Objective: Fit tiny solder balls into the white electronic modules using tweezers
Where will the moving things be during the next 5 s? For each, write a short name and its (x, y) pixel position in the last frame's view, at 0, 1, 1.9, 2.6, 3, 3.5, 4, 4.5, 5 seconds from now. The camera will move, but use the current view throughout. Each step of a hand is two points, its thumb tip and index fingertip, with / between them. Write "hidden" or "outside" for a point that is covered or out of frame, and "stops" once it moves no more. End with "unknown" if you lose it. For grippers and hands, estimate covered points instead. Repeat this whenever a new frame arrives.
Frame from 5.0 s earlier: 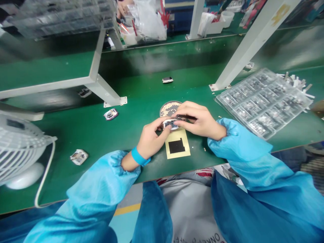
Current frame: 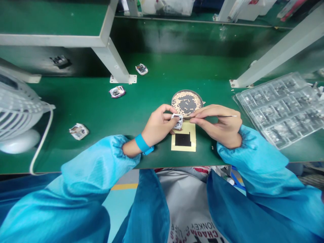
black tweezers: (209, 117) (204, 111) outside (318, 69) (204, 94) (193, 108) (193, 107) (197, 106) (203, 110)
white electronic module: (177, 122) (174, 118) (181, 126) (181, 129) (173, 112) (180, 110) stops
small circuit board: hidden hidden hidden (292, 79) (188, 103) (182, 109) (180, 110) stops
left hand: (181, 118)/(175, 113) (181, 116)/(172, 109) (191, 127)/(182, 120) (190, 127)/(182, 125) (171, 101)/(175, 105) (178, 121)/(181, 101) (180, 120)/(179, 102) (184, 121)/(184, 103) (184, 119)/(182, 103)
right hand: (190, 123)/(194, 119) (192, 119)/(196, 114) (311, 98)/(319, 101) (294, 80)/(296, 77) (193, 103)/(193, 99) (184, 112)/(184, 120) (184, 111)/(186, 122) (183, 115)/(187, 107) (186, 117)/(188, 105)

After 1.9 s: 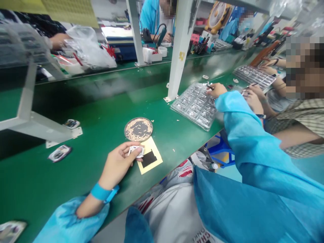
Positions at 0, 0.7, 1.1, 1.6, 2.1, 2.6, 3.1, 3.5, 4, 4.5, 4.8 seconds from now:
black tweezers: (210, 87) (194, 82) (138, 122) (140, 132) (139, 132) (141, 130) (145, 131) (144, 136) (141, 131) (138, 130) (139, 130)
white electronic module: (136, 151) (134, 154) (124, 144) (126, 140) (127, 140) (127, 140) (126, 140) (125, 141) (125, 141) (128, 139) (128, 139)
small circuit board: hidden (190, 89) (131, 132) (132, 137) (131, 139) (130, 141) (129, 140) (128, 141) (128, 141) hidden hidden
left hand: (144, 147)/(140, 144) (142, 148)/(139, 149) (118, 137)/(127, 137) (132, 148)/(128, 133) (135, 146)/(128, 133) (135, 146)/(130, 133) (134, 145)/(129, 133) (134, 145)/(130, 133) (135, 145)/(131, 134) (134, 142)/(133, 136) (135, 140)/(133, 136)
right hand: (207, 93)/(211, 92) (190, 90)/(191, 87) (133, 131)/(134, 127) (132, 140)/(139, 144) (132, 139)/(141, 144) (132, 142)/(136, 134) (135, 143)/(134, 133) (137, 143)/(132, 139) (131, 144)/(131, 137) (125, 141)/(134, 138) (124, 140)/(135, 137)

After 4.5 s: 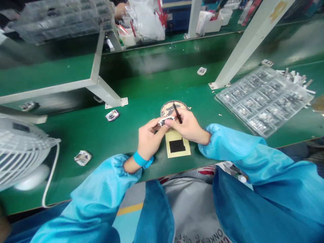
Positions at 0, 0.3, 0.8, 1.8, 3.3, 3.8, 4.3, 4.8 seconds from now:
black tweezers: (177, 113) (178, 114) (177, 118) (191, 99) (191, 119) (192, 122) stops
white electronic module: (166, 121) (167, 121) (164, 121) hidden (126, 91) stops
white electronic module: (201, 71) (201, 71) (201, 71) (201, 71) (169, 136) stops
left hand: (170, 125)/(169, 118) (171, 123)/(169, 118) (169, 124)/(170, 118) (176, 79)/(172, 70) (175, 136)/(177, 132) stops
right hand: (163, 121)/(170, 120) (163, 120)/(172, 120) (171, 121)/(168, 117) (185, 100)/(184, 102) (184, 128)/(185, 123) (183, 131)/(182, 129) (183, 132)/(182, 128) (181, 132)/(182, 126)

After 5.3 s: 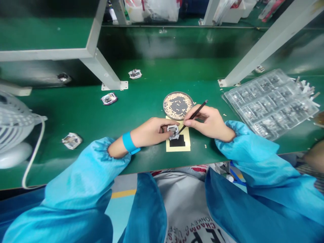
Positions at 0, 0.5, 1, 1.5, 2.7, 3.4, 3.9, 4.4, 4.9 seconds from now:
black tweezers: (193, 116) (191, 120) (251, 98) (278, 76) (186, 108) (187, 106) (185, 107) (186, 104) (188, 103)
white electronic module: (173, 132) (172, 132) (172, 128) (174, 127) (169, 112) (170, 113) (171, 111) stops
small circuit board: hidden hidden hidden hidden (173, 106) (172, 110) (171, 112) hidden hidden
left hand: (173, 134)/(180, 125) (171, 133)/(179, 126) (178, 131)/(177, 124) (184, 127)/(177, 123) (165, 110)/(170, 104) (172, 119)/(174, 104) (177, 118)/(176, 105) (176, 117)/(178, 109) (174, 115)/(176, 108)
right hand: (184, 125)/(185, 120) (186, 128)/(188, 123) (247, 102)/(237, 113) (268, 85)/(273, 82) (175, 117)/(179, 106) (176, 115)/(182, 108) (173, 116)/(175, 109) (170, 115)/(175, 112) (173, 112)/(176, 101)

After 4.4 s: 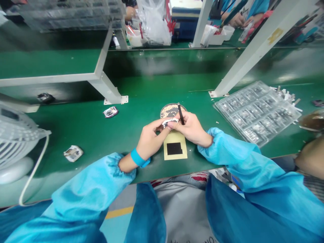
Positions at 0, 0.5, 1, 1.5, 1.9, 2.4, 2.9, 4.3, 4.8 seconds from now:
black tweezers: (181, 115) (182, 113) (181, 123) (182, 117) (183, 112) (199, 96) (188, 114) (187, 126) (188, 129)
white electronic module: (170, 122) (169, 123) (167, 123) (167, 123) (169, 117) (137, 94) stops
white module with purple rim: (110, 112) (110, 112) (110, 112) (110, 112) (110, 112) (110, 112) (111, 113) (162, 135) (162, 133)
left hand: (172, 127)/(174, 119) (170, 125)/(172, 118) (168, 126)/(171, 118) (167, 126)/(170, 117) (164, 117)/(167, 109) (146, 108)/(145, 102) (122, 114)/(111, 110) (167, 135)/(165, 130) (167, 132)/(163, 127)
right hand: (166, 125)/(171, 122) (169, 122)/(172, 112) (173, 124)/(170, 122) (172, 124)/(169, 122) (179, 115)/(177, 113) (192, 101)/(195, 107) (183, 116)/(183, 115) (176, 136)/(178, 132) (177, 135)/(177, 130)

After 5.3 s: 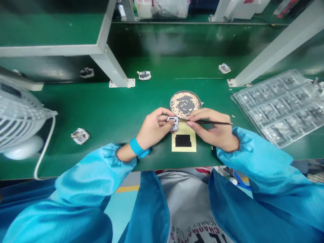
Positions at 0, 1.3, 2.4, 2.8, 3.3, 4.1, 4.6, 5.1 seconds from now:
black tweezers: (207, 122) (235, 98) outside (225, 92) (189, 121) (191, 109) (190, 109) (208, 109)
white module with purple rim: (173, 123) (171, 122) (178, 133) (173, 125) (174, 134) (173, 114) stops
small circuit board: hidden hidden hidden (211, 102) (178, 126) (174, 113) stops
left hand: (177, 123)/(173, 117) (178, 123)/(173, 111) (180, 126)/(175, 124) (169, 112)/(173, 115) (179, 124)/(177, 130) (176, 125)/(174, 105) (174, 123)/(174, 107) (171, 114)/(173, 105)
right hand: (188, 126)/(189, 123) (237, 98)/(219, 107) (312, 110)/outside (214, 99)/(212, 88) (181, 127)/(176, 119) (176, 117)/(179, 122) (177, 117)/(179, 120) (202, 105)/(194, 111)

